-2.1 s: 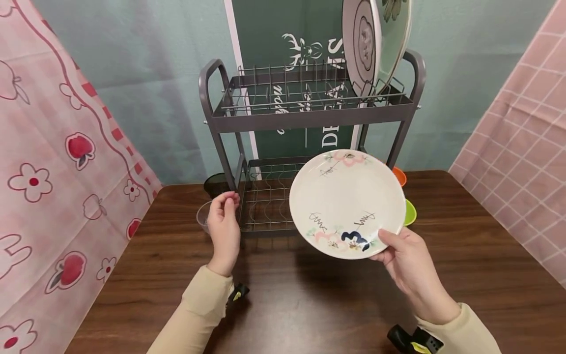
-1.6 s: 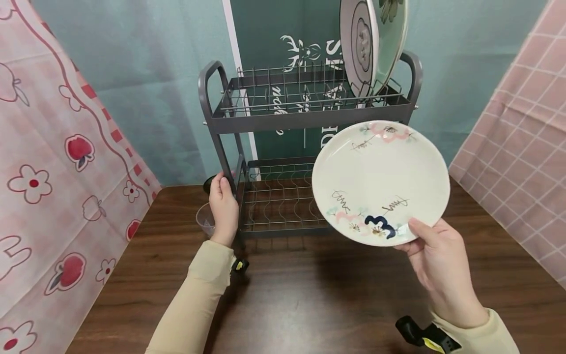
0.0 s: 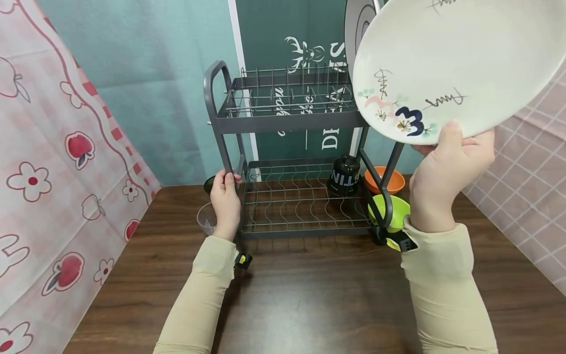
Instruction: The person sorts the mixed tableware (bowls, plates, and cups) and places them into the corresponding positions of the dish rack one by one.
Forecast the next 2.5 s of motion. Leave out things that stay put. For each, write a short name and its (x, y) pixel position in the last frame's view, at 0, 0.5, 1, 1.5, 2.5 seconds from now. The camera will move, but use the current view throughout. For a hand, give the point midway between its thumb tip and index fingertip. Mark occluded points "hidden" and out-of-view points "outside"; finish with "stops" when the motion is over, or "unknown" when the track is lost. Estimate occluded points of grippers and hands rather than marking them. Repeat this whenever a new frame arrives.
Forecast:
white floral plate: (458, 54) (450, 45) (434, 44) (387, 37) hidden
right hand: (467, 110) (458, 96) (447, 92) (428, 55) unknown

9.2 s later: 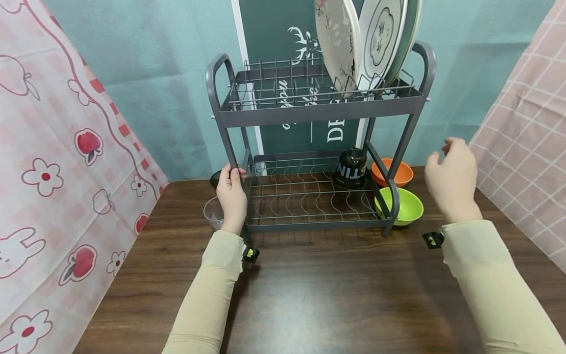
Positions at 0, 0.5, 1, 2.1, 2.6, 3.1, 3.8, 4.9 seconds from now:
lime green bowl: (399, 206) (399, 206) (398, 205) (409, 207) (431, 199) (409, 202) (369, 207) (341, 216)
left hand: (242, 166) (242, 167) (242, 166) (241, 165) (240, 165) (249, 172) (339, 215) (343, 222)
right hand: (456, 142) (446, 184) (430, 209) (442, 217) (465, 213) unknown

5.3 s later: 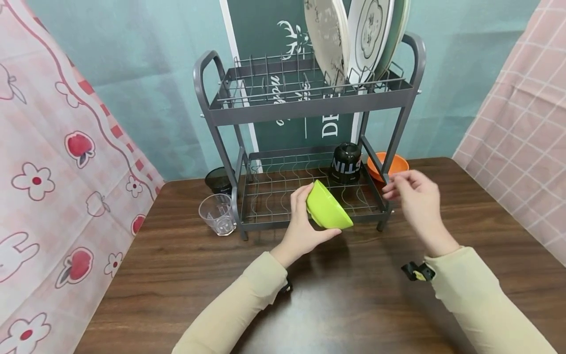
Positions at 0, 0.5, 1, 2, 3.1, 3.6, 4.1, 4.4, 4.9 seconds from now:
lime green bowl: (329, 206) (333, 197) (343, 191) (357, 184) stops
left hand: (333, 207) (337, 199) (348, 190) (363, 181) (361, 180) unknown
right hand: (399, 177) (409, 126) (402, 130) stops

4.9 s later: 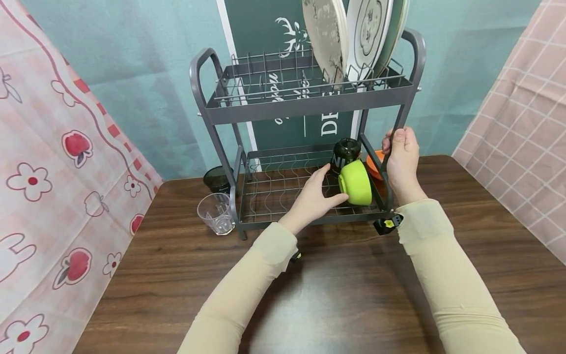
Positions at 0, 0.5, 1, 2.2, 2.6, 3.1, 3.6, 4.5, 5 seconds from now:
clear faceted cup: (217, 213) (217, 213) (217, 213) (217, 213) (217, 213) (217, 214) (216, 214) (189, 204) (204, 198)
left hand: (345, 178) (334, 173) (298, 180) (206, 213) (210, 218) (214, 217) (218, 217) (195, 207) (208, 204)

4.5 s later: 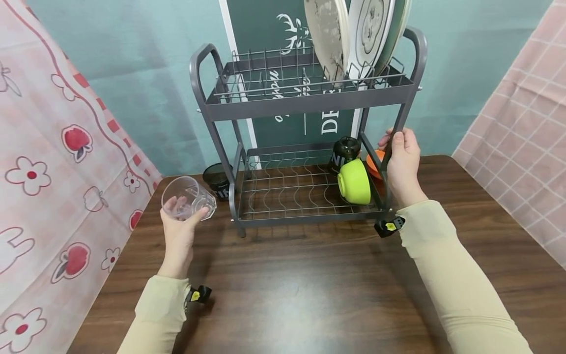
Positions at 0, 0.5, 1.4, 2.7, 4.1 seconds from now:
clear faceted cup: (188, 201) (203, 195) (264, 191) (303, 162) (302, 160)
left hand: (193, 204) (207, 201) (270, 194) (255, 185) (230, 158)
right hand: (400, 129) (410, 143) (318, 192) (325, 168) (314, 148)

